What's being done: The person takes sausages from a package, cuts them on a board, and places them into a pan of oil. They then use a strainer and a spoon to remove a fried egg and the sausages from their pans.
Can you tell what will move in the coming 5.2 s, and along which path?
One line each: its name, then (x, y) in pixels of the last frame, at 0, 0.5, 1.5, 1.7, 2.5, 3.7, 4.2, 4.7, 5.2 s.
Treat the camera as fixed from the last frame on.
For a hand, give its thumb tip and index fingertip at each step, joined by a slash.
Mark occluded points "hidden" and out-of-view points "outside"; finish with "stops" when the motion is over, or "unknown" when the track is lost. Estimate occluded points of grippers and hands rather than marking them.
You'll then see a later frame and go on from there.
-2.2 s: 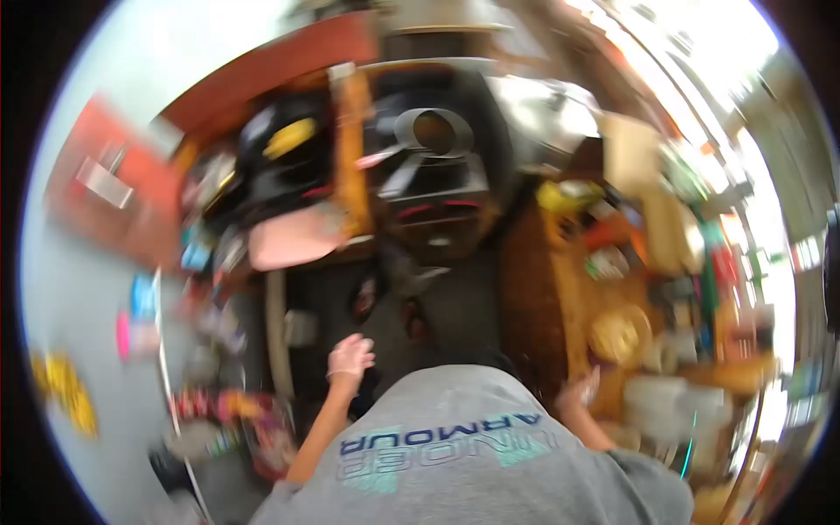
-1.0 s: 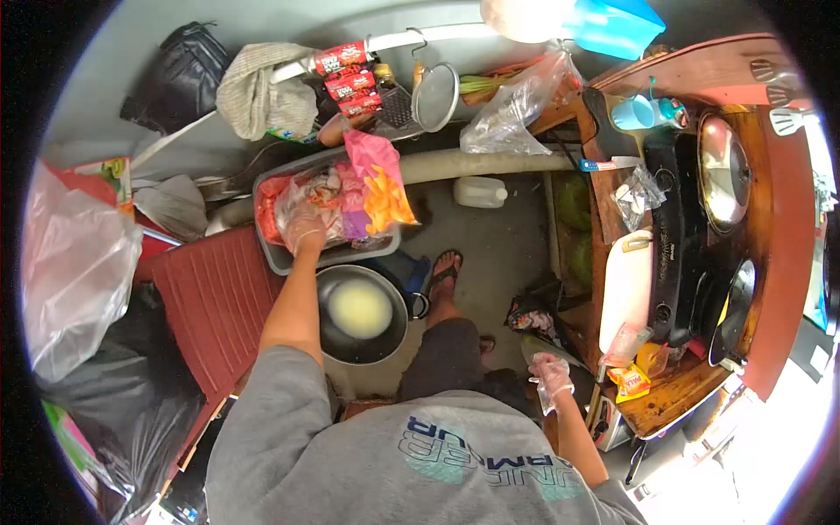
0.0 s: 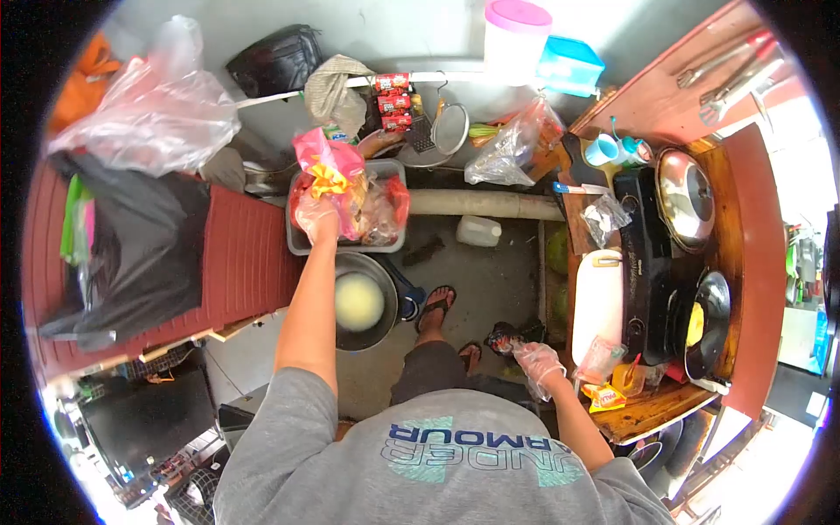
pink and orange food bag: (328, 167) (279, 352) (301, 431) (319, 430) (329, 440) (345, 423) (347, 423) (350, 424) (335, 429)
left hand: (323, 194)/(318, 191) (266, 386)/(260, 370) (311, 458)/(306, 452) (332, 451)/(327, 450) (341, 456)/(341, 456) (356, 440)/(356, 442) (358, 442)/(355, 441) (358, 439)/(359, 442) (345, 445)/(344, 446)
right hand: (516, 354)/(522, 355) (470, 386)/(480, 380) (303, 212)/(304, 209) (299, 208)/(301, 204) (281, 200)/(283, 195) (280, 198)/(283, 192) (279, 201)/(281, 195) (275, 205)/(277, 200) (275, 209)/(277, 205)

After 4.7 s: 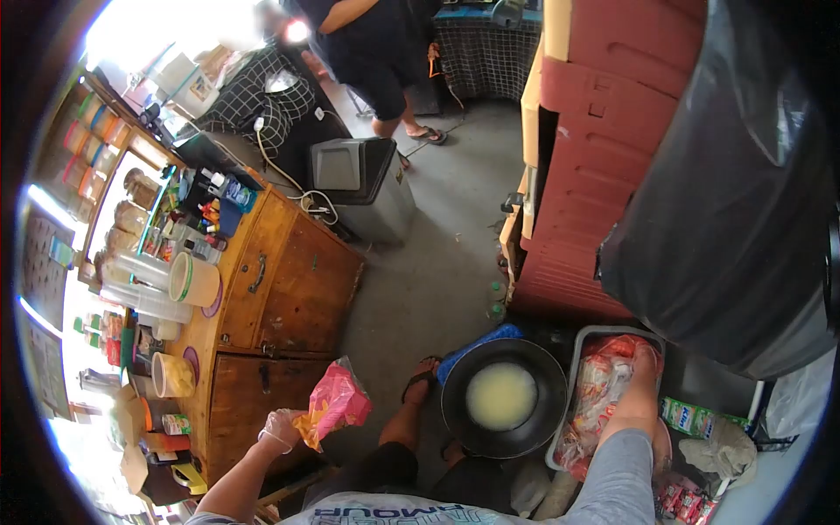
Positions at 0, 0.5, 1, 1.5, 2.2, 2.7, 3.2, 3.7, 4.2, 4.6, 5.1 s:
pink and orange food bag: (333, 404) (328, 399) (331, 405) (339, 408) (519, 433) (650, 395) (635, 388) (635, 388) (635, 388) hidden hidden
package of sausages: hidden hidden hidden hidden hidden hidden (605, 482) outside outside outside outside
left hand: (311, 427)/(308, 419) (302, 427)/(301, 416) (305, 431)/(304, 419) (306, 433)/(309, 418) (477, 460)/(512, 448) (647, 400)/(670, 398) (572, 490)/(614, 463) outside outside outside outside
right hand: (637, 352)/(641, 353) (633, 353)/(636, 354) (629, 355)/(632, 356) (639, 355)/(636, 362) (620, 410)/(620, 415) (629, 434)/(622, 432) (603, 493)/(599, 490) outside outside outside outside

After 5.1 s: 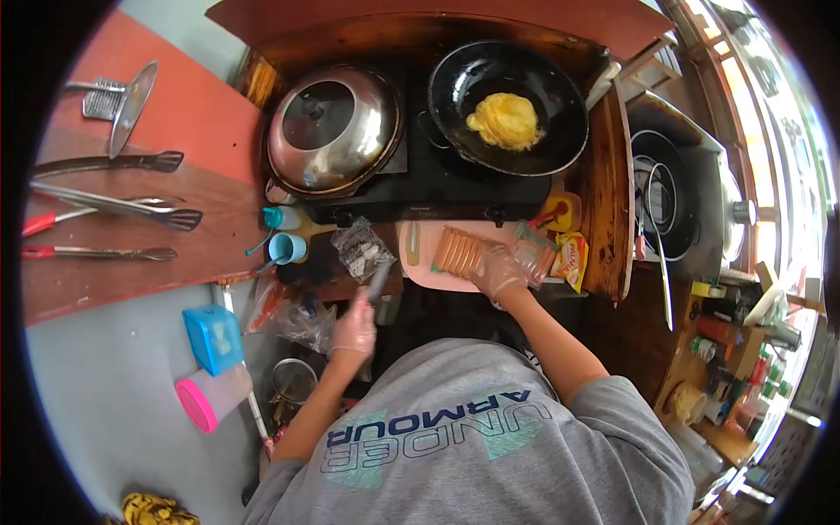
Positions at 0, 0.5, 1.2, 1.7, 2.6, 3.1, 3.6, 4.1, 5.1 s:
package of sausages: (462, 255) (461, 251) (458, 253) (453, 250) (467, 249) (511, 334) (551, 361) (594, 386) (593, 390)
knife with blue and pink handle: (375, 287) (432, 263) (424, 275) (313, 276) (322, 266) stops
left hand: (368, 313)/(362, 290) (431, 279)/(437, 253) (421, 291)/(427, 270) (320, 311)/(313, 287) (465, 250)/(463, 230) (506, 310)/(507, 290) (555, 347)/(558, 333) (599, 363)/(595, 354) (601, 373)/(595, 371)
right hand: (478, 285)/(484, 260) (456, 266)/(473, 234) (454, 263)/(468, 232) (447, 268)/(470, 232) (471, 271)/(486, 240) (510, 297)/(513, 285) (543, 331)/(536, 319) (596, 369)/(589, 361) (598, 367)/(584, 361)

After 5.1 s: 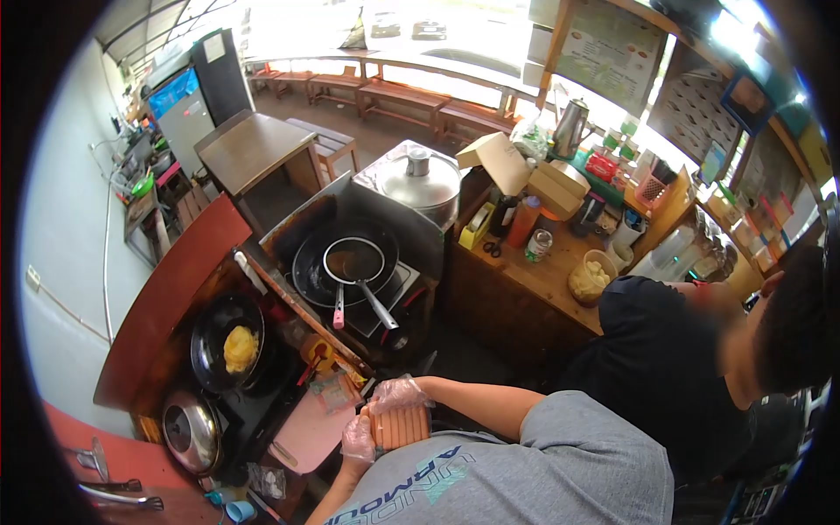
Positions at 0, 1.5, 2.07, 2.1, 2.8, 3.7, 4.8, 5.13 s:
package of sausages: (399, 424) (323, 428) (322, 438) (323, 438) (321, 432) (333, 431) (390, 433) (363, 417)
left hand: (366, 416)/(374, 416) (304, 430)/(300, 426) (301, 443)/(301, 431) (305, 444)/(301, 432) (293, 439)/(286, 427) (297, 431)/(299, 420) (308, 424)/(297, 408) (304, 414)/(295, 404)
right hand: (372, 412)/(375, 416) (291, 426)/(295, 422) (290, 430)/(296, 429) (290, 429)/(297, 429) (293, 422)/(296, 424) (310, 428)/(312, 425) (379, 416)/(382, 410) (346, 398)/(351, 393)

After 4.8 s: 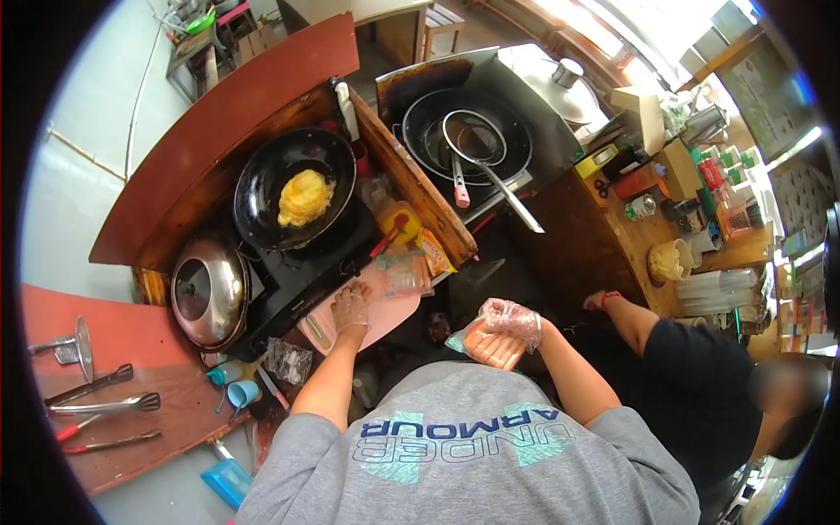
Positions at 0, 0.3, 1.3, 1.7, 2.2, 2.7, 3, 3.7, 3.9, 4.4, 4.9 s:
package of sausages: (490, 345) (471, 322) (385, 470) (411, 518) hidden hidden hidden hidden hidden hidden hidden
knife with blue and pink handle: (273, 388) (273, 388) (273, 388) (273, 388) (273, 388) (273, 388) (267, 381) (335, 335) (319, 339) (331, 328) (329, 324)
left hand: (363, 306)/(355, 284) (383, 299)/(373, 283) (381, 480)/(362, 467) (407, 512)/(400, 523) (399, 481)/(393, 486) (321, 425)/(313, 419) (278, 393)/(271, 388) (323, 356)/(327, 341) (320, 354)/(320, 337) (317, 354)/(322, 337) (316, 341)/(322, 328)
right hand: (486, 324)/(485, 317) (460, 295)/(463, 289) (328, 448)/(327, 440) (340, 443)/(345, 442) (359, 384)/(364, 379) (362, 314)/(356, 308) (359, 303)/(350, 296) (361, 307)/(355, 306) (359, 307)/(354, 304) (358, 309)/(351, 306) (359, 308)/(347, 302)

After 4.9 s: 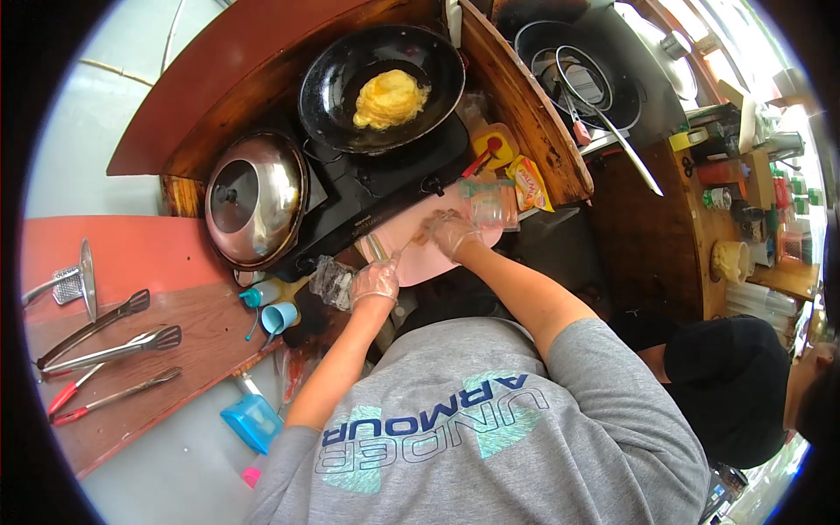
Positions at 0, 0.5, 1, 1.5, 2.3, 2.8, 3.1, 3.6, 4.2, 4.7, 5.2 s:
knife with blue and pink handle: (402, 249) (400, 248) (405, 252) (406, 247) hidden hidden hidden hidden (429, 257) stops
sausage: (423, 234) (421, 233) (423, 233) (423, 234) (430, 235) (432, 231) (504, 215) (592, 217) (635, 219) (620, 234) (665, 242)
left hand: (388, 269)/(396, 254) (390, 261)/(390, 264) (400, 258)/(398, 263) (398, 265)/(400, 265) (418, 245)/(412, 241) (435, 247)/(428, 234) (512, 245)/(495, 238) (588, 245)/(581, 232) (619, 246)/(614, 238) (577, 241)/(589, 255) (651, 253)/(646, 262)
right hand: (439, 235)/(425, 226) (438, 236)/(428, 227) (438, 235)/(427, 224) (438, 236)/(426, 225) (456, 270)/(451, 263) (483, 264)/(483, 262) (499, 223)/(504, 233) (597, 198)/(589, 221) (644, 210)/(631, 212) (656, 232)/(635, 216) (687, 226)/(689, 228)

